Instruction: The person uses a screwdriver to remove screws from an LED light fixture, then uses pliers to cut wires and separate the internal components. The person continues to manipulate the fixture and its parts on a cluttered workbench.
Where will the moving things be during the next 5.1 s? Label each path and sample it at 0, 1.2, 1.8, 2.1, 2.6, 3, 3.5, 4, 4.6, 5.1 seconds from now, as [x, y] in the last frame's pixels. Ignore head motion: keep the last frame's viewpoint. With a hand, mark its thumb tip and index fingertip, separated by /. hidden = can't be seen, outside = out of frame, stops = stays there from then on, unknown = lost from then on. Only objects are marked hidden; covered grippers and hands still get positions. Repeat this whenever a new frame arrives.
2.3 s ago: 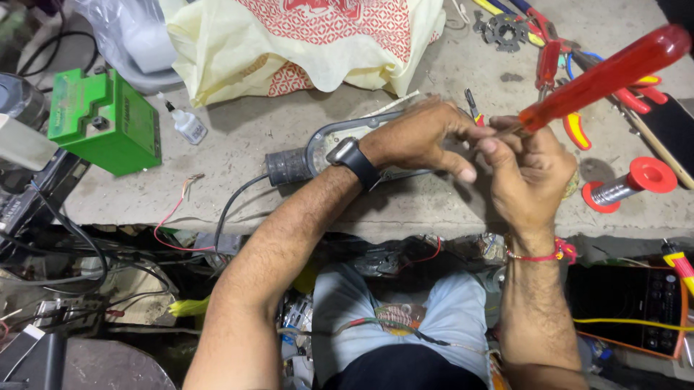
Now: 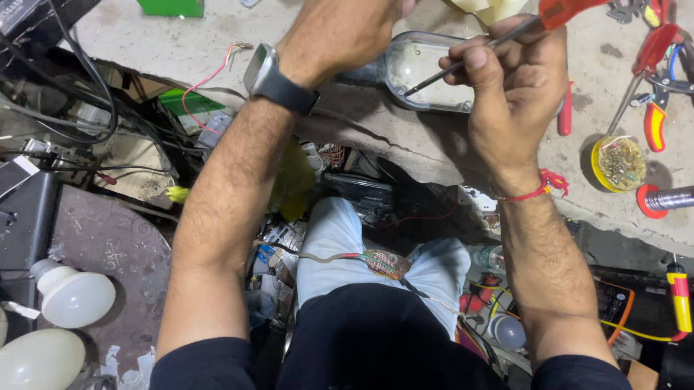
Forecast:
large red-handled screwdriver: [537, 22] outside outside outside outside outside outside [528, 22] outside outside
grey oval LED light fixture: [439, 74] [449, 81] [445, 91] [464, 74] [491, 65] [478, 62] [480, 64] [439, 79] [479, 53] [479, 46]
left hand: [398, 26]/[392, 24] [420, 130]/[430, 62] [424, 117]/[426, 57] [426, 114]/[444, 46] [431, 109]/[415, 57] [407, 84]/[417, 43] [443, 115]/[447, 31] [419, 126]/[452, 29] [436, 102]/[430, 38] [440, 97]/[448, 26]
right hand: [482, 47]/[505, 34] outside outside outside outside outside outside [472, 30]/[510, 8] [463, 11]/outside [450, 16]/outside

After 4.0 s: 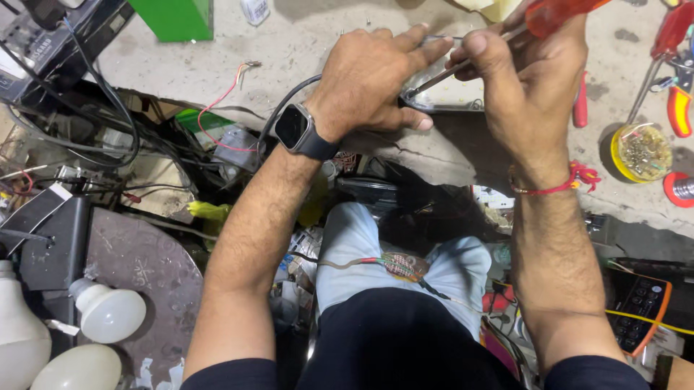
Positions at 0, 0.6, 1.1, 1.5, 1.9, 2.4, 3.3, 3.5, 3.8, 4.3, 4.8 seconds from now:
large red-handled screwdriver: [531, 24] outside outside outside [487, 10] outside outside outside outside outside outside
grey oval LED light fixture: [445, 85] [485, 55] [484, 48] [491, 56] [453, 76] [457, 49] [477, 28] [465, 49] [447, 62] stops
left hand: [427, 133]/[454, 34] [442, 108]/[433, 44] [447, 103]/[450, 32] [442, 102]/[455, 26] [413, 114]/[423, 61] [425, 65]/[417, 51] [434, 50]/[423, 31] [430, 16]/outside outside [425, 72]/[401, 31] [426, 77]/[403, 10]
right hand: [473, 37]/[511, 12] [463, 18]/outside [450, 24]/outside [449, 24]/outside [447, 37]/[459, 18] outside outside outside [514, 1]/outside outside outside

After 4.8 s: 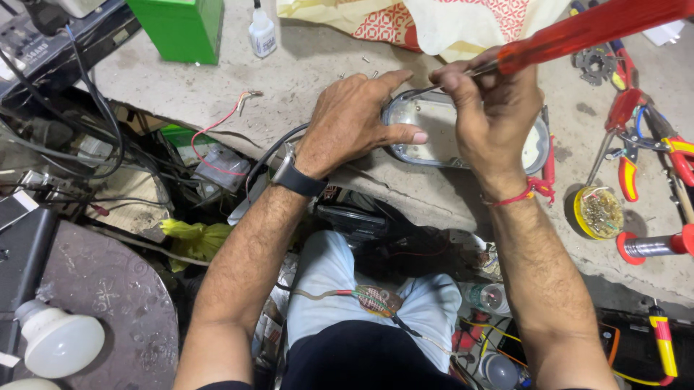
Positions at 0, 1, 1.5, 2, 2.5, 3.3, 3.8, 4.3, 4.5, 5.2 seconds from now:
large red-handled screwdriver: [531, 52] outside outside outside outside outside outside outside outside outside
grey oval LED light fixture: [439, 130] [466, 127] [472, 123] [475, 122] [477, 123] [476, 121] [476, 119] [482, 119] [485, 120] [470, 125]
left hand: [426, 146]/[408, 81] [439, 82]/[424, 89] [436, 83]/[428, 83] [444, 79]/[424, 86] [440, 80]/[421, 83] [430, 82]/[417, 83] [428, 77]/[422, 67] [428, 72]/[421, 71] [438, 79]/[431, 50] [431, 85]/[418, 75]
right hand: [452, 70]/[474, 59] outside outside outside outside outside outside [448, 43]/[463, 30] [459, 35]/[462, 33] [457, 41]/[460, 8]

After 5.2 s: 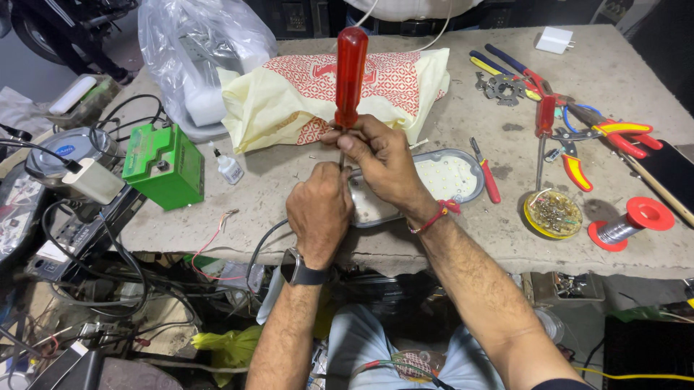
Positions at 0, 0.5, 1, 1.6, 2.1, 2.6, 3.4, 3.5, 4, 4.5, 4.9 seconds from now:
large red-handled screwdriver: [347, 106] [351, 109] [438, 93] [488, 127] [485, 128] [465, 145] [445, 174] [449, 172] [426, 152] [450, 154] [455, 156]
grey oval LED light fixture: [393, 190] [398, 190] [387, 196] [382, 206] [382, 206] [382, 216] [392, 208] [399, 209] [391, 212] [397, 210] [399, 216]
left hand: [346, 174]/[335, 172] [347, 176]/[336, 181] [345, 177]/[331, 183] [313, 158]/[299, 158] [381, 175]/[350, 169] [414, 210]/[376, 190] [402, 185]/[402, 158] [403, 185]/[401, 163] [404, 192]/[392, 189] [401, 186]/[394, 179] [405, 184]/[398, 170]
right hand: [337, 147]/[333, 127] [338, 152]/[336, 132] [409, 114]/[414, 96] [466, 137]/[473, 130] [456, 134]/[466, 132] [423, 162]/[445, 148] [399, 191]/[419, 163] [441, 209]/[451, 154] [426, 183]/[412, 143] [537, 134]/[441, 102] [533, 154]/[452, 135]

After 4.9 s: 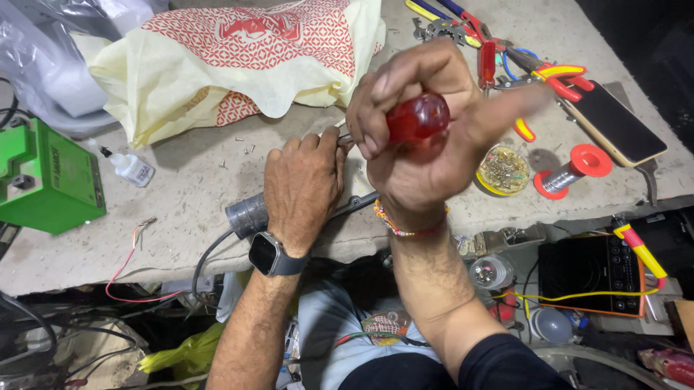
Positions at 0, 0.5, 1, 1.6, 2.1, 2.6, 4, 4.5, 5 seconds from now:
large red-handled screwdriver: [403, 122] [370, 100] [372, 93] [354, 86] [368, 83] [359, 80] outside [381, 99] [380, 97]
grey oval LED light fixture: [342, 186] [338, 181] [341, 170] stops
left hand: [343, 150]/[333, 134] [332, 143]/[330, 126] [325, 139]/[326, 129] [326, 146]/[328, 140] [329, 138]/[322, 125] [338, 143]/[323, 121] [326, 126]/[316, 131] [319, 132]/[322, 129] [326, 144]/[314, 138]
right hand: [509, 114]/[397, 91] [471, 56]/[364, 42] [389, 46]/outside [347, 111]/[339, 46] [342, 113]/[343, 79] [338, 117]/[336, 99] outside [363, 128]/[372, 138] [363, 128]/[368, 136]

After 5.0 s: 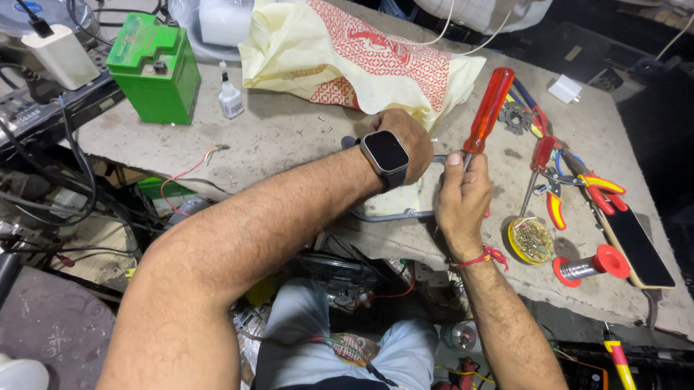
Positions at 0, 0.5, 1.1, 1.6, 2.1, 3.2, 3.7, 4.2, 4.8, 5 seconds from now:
large red-handled screwdriver: [477, 139] [464, 151] [626, 201] [547, 178] [535, 170] [573, 134] [541, 145] [560, 140] [520, 139] [510, 139]
grey oval LED light fixture: [401, 190] [401, 190] [377, 194] [370, 197] [372, 191] [372, 198] [366, 191] [370, 191] [370, 192] [365, 194]
left hand: [409, 158]/[399, 150] [328, 126]/[327, 123] [396, 238]/[426, 168] [398, 252]/[424, 169] [432, 230]/[431, 165] [444, 177]/[449, 167] [445, 178]/[444, 169] [441, 176]/[453, 157] [453, 178]/[461, 151] [440, 175]/[440, 168]
right hand: [454, 155]/[451, 165] [443, 165]/[442, 176] [583, 188]/[586, 182] [485, 172]/[498, 172] [476, 169]/[480, 166] [576, 140]/[550, 135] [603, 153]/[522, 134] [604, 166]/[537, 112] [486, 153]/[490, 144] [471, 160]/[482, 148]

